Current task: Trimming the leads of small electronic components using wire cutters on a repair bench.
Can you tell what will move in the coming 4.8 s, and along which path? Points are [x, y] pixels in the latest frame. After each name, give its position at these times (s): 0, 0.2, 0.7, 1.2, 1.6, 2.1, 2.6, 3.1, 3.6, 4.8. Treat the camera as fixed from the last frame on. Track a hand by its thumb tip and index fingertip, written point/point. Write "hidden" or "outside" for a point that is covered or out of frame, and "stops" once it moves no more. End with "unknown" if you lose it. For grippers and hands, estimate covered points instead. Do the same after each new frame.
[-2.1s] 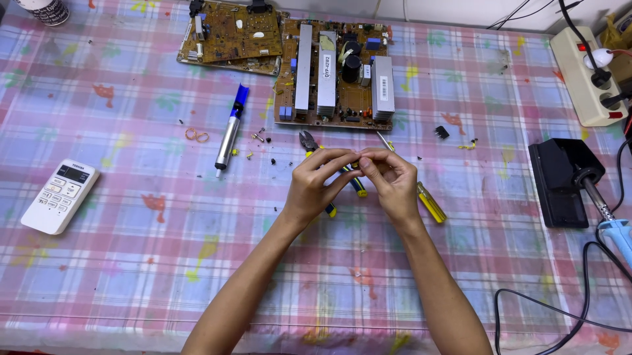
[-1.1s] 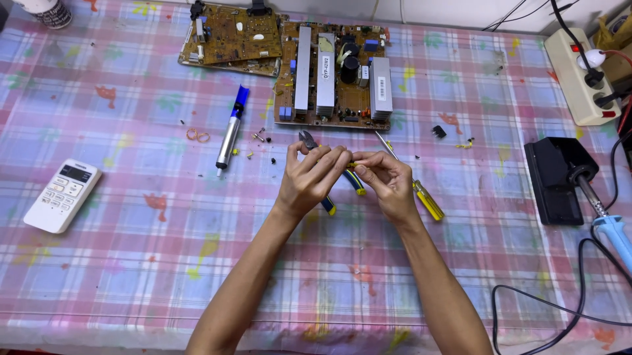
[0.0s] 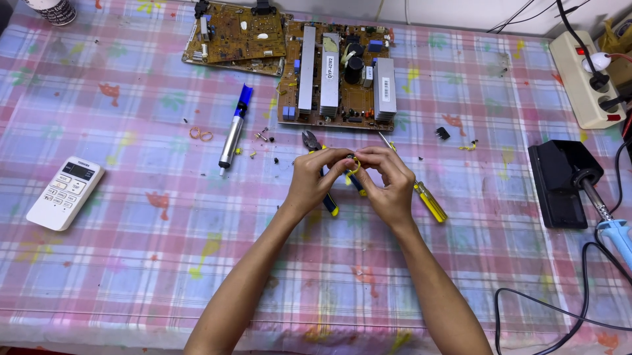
blue and yellow wire cutters: [328, 170] [328, 170] [328, 170] [328, 170] [328, 170] [328, 170] [329, 167] [331, 163] [372, 149] [350, 170]
small component wrapped in yellow tape: [354, 164] [352, 162] [357, 159] [359, 158] [365, 159] [342, 151] [337, 147] [323, 138] [288, 130] [319, 127]
left hand: [351, 158]/[355, 154] [346, 157]/[352, 157] [361, 168]/[357, 152] [355, 162]/[355, 156] [357, 160]/[360, 157] [338, 151]/[342, 143] [335, 148]/[339, 137] [322, 139]/[326, 129] [290, 132]/[285, 123] [317, 136]/[315, 120]
right hand: [354, 164]/[358, 153] [355, 165]/[356, 156] [363, 158]/[363, 160] [360, 161]/[358, 157] [366, 157]/[362, 156] [362, 158]/[361, 147] [342, 179]/[343, 162] [313, 196]/[326, 172] [355, 169]/[363, 155] [351, 195]/[339, 165]

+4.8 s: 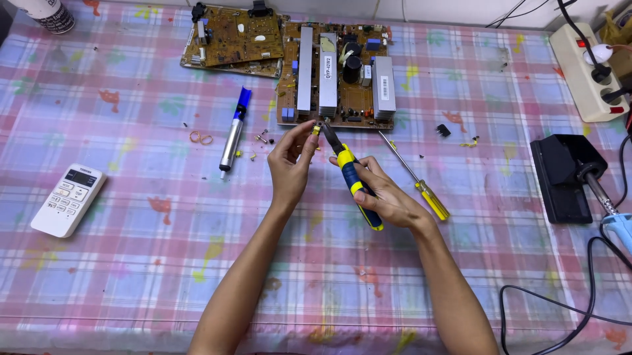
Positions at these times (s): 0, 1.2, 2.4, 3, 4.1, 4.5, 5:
blue and yellow wire cutters: [349, 170] [344, 173] [346, 170] [344, 176] [357, 167] [366, 160] [366, 168]
small component wrapped in yellow tape: [317, 128] [322, 134] [316, 130] [319, 135] [306, 151] [306, 143] [340, 159]
left hand: [315, 137]/[312, 121] [318, 140]/[318, 125] [317, 136]/[314, 118] [328, 142]/[311, 116] [316, 139]/[322, 135] [314, 143]/[313, 124] [346, 157]/[346, 148]
right hand: [351, 195]/[338, 165] [341, 212]/[337, 168] [360, 194]/[333, 173] [359, 184]/[341, 186] [351, 185]/[338, 158] [358, 177]/[371, 143] [343, 167]/[353, 151]

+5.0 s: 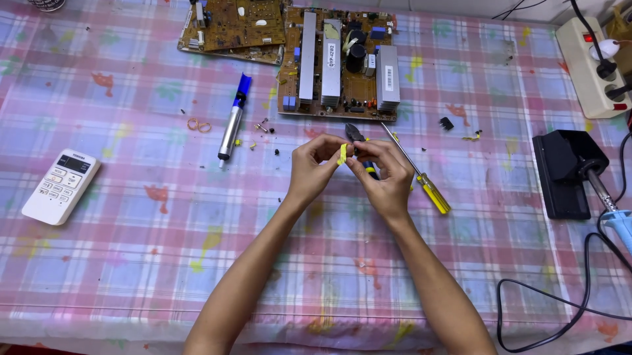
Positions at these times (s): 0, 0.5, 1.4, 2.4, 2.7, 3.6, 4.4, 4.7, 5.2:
left hand: [350, 149]/[350, 139] [348, 147]/[347, 148] [351, 147]/[350, 143] [354, 153]/[350, 149] stops
right hand: [348, 159]/[358, 143] [357, 152]/[359, 146] [360, 151]/[362, 140] [355, 158]/[358, 150] stops

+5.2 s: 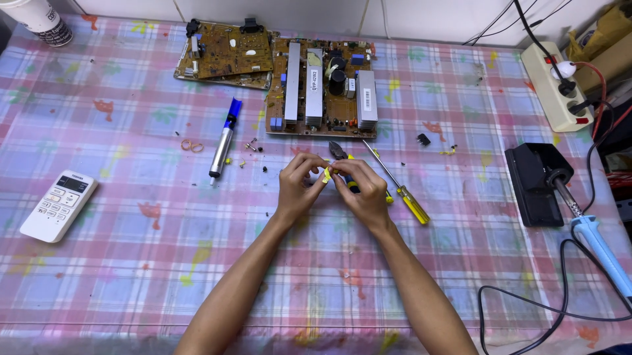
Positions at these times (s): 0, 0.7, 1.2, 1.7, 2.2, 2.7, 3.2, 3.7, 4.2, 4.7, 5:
blue and yellow wire cutters: [353, 173] [353, 173] [353, 173] [353, 173] [347, 173] [325, 176] [322, 182] [322, 180] [298, 175] [302, 177] [293, 186]
small component wrapped in yellow tape: [329, 172] [328, 171] [324, 164] [328, 164] [302, 145] [293, 144] [292, 148] [293, 146] [262, 134] [266, 139] [259, 138]
left hand: [329, 168]/[330, 168] [328, 167]/[329, 166] [323, 164]/[324, 162] [324, 160]/[324, 160] [299, 145]/[298, 146] [289, 139]/[290, 141] [290, 143]/[290, 142] [292, 143]/[292, 144] [257, 134]/[256, 133] [262, 139]/[261, 137] [259, 138]/[259, 138]
right hand: [334, 171]/[333, 166] [333, 167]/[332, 162] [330, 160]/[327, 155] [332, 164]/[336, 163] [341, 179]/[360, 157] [322, 181]/[330, 157] [316, 182]/[324, 158] [319, 178]/[329, 153] [287, 185]/[304, 140] [291, 178]/[305, 148] [287, 182]/[295, 152]

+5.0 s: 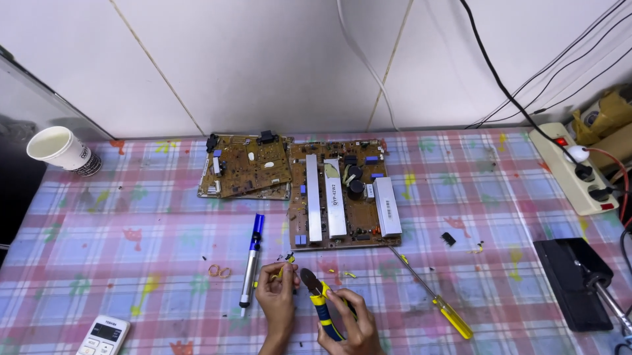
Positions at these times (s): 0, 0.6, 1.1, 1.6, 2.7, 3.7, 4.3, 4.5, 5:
blue and yellow wire cutters: [324, 304] [309, 301] [309, 300] [303, 310] [247, 304] [231, 319] [237, 316] [238, 313] [243, 306]
small component wrapped in yellow tape: [289, 266] [287, 263] [292, 266] [288, 259] [226, 279] [228, 271] stops
left hand: [289, 267]/[288, 266] [285, 265]/[285, 265] [290, 262]/[290, 260] [284, 259]/[285, 256] [223, 276]/[224, 274] stops
right hand: [323, 320]/[330, 292] [311, 317]/[319, 287] [313, 312]/[317, 289] [307, 318]/[311, 297] [249, 318]/[261, 289] [239, 327]/[241, 302] [244, 326]/[249, 300] [246, 325]/[252, 298] [250, 320]/[257, 292]

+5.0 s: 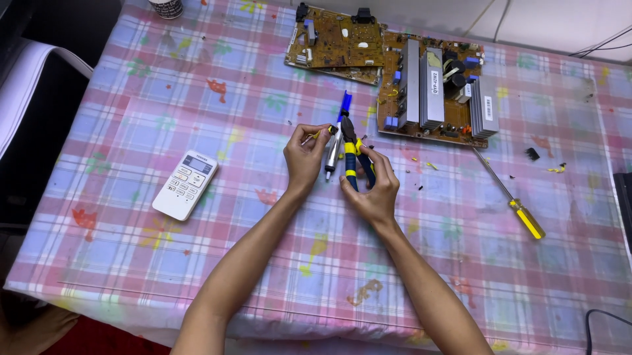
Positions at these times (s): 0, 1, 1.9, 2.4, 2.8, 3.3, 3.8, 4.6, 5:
blue and yellow wire cutters: [354, 153] [350, 158] [372, 155] [361, 161] stops
small component wrapped in yellow tape: [331, 129] [331, 134] [329, 137] [338, 144] [339, 151] [316, 138] [349, 159] stops
left hand: [326, 131]/[324, 131] [328, 133]/[325, 134] [325, 134]/[325, 134] [335, 142]/[332, 138] [337, 149]/[332, 146] [313, 138]/[309, 139] [347, 158]/[340, 158] [346, 159]/[340, 159] [344, 154]/[339, 154]
right hand: [347, 175]/[363, 147] [342, 180]/[357, 152] [360, 176]/[379, 148] [354, 180]/[366, 156] [341, 157]/[344, 147] [375, 151]/[371, 150] [349, 166]/[357, 152] [358, 162]/[357, 154] [358, 162]/[356, 153]

